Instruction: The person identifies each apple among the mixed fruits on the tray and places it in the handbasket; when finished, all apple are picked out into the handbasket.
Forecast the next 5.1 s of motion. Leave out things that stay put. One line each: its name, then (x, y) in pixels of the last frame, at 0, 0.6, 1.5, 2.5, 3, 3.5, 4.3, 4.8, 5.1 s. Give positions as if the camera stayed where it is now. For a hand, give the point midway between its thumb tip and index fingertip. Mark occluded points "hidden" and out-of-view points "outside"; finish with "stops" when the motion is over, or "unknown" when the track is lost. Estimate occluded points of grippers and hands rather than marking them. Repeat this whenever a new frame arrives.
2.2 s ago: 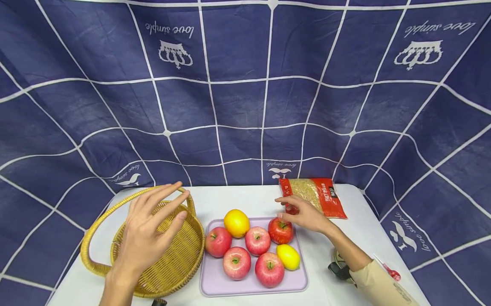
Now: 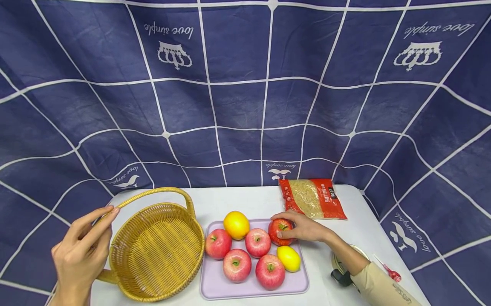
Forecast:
dark red apple: (282, 231) (281, 232) (281, 232) (281, 230) (277, 223) (272, 221) (248, 223) (230, 226) (218, 232)
left hand: (101, 220) (98, 222) (92, 224) (95, 219) (96, 217) stops
right hand: (273, 230) (272, 232) (272, 232) (272, 228) (268, 221) (263, 220) (238, 220) (218, 224) (205, 230)

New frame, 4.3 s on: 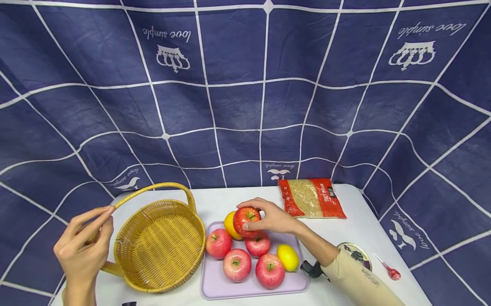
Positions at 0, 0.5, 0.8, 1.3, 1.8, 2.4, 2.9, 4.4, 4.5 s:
dark red apple: (247, 222) (229, 226) (217, 231) (202, 236) (187, 241) (178, 243) (175, 237) (164, 243) (165, 242)
right hand: (237, 220) (218, 224) (204, 230) (188, 237) (172, 243) (162, 244) (160, 236) (155, 240) (154, 240)

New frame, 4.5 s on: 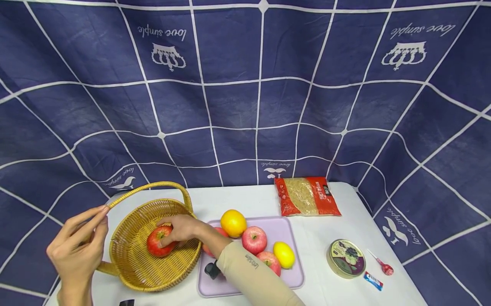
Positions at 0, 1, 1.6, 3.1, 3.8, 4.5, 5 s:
dark red apple: (161, 241) (160, 227) (160, 226) (155, 224) stops
right hand: (150, 240) (150, 225) (151, 223) (150, 222) (149, 219) (156, 231) (191, 243)

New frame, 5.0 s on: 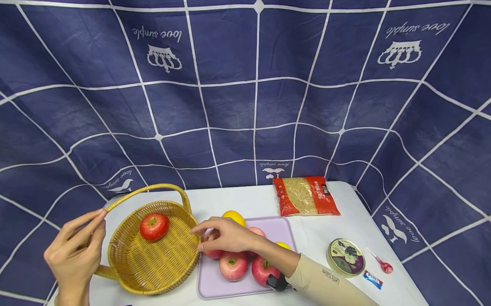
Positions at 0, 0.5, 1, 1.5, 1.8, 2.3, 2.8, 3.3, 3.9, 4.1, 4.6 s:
right hand: (189, 245) (219, 243) (241, 239) (246, 242) (246, 243) (246, 244) (245, 245) stops

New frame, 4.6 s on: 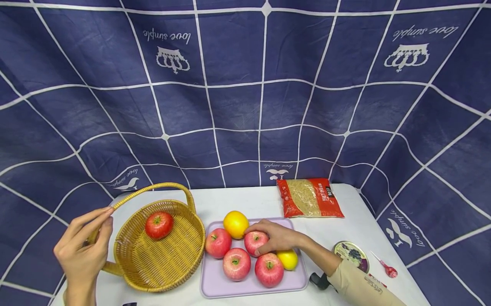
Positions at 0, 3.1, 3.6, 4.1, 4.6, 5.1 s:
pink apple: (257, 242) (257, 240) (257, 240) (256, 239) (254, 237) (245, 236)
right hand: (247, 248) (247, 242) (246, 241) (245, 239) (242, 237) (234, 237)

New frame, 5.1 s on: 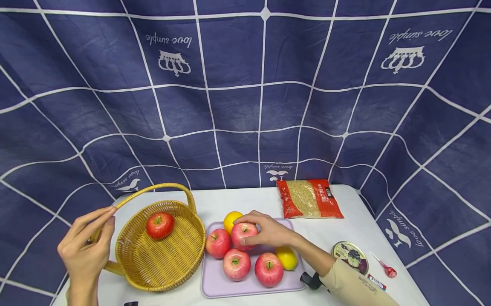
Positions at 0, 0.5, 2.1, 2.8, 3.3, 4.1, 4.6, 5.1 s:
pink apple: (245, 235) (238, 237) (208, 238) (200, 242) (197, 244) (187, 243) (183, 239) (178, 236)
right hand: (234, 236) (227, 239) (196, 239) (186, 244) (183, 246) (173, 245) (168, 240) (163, 235)

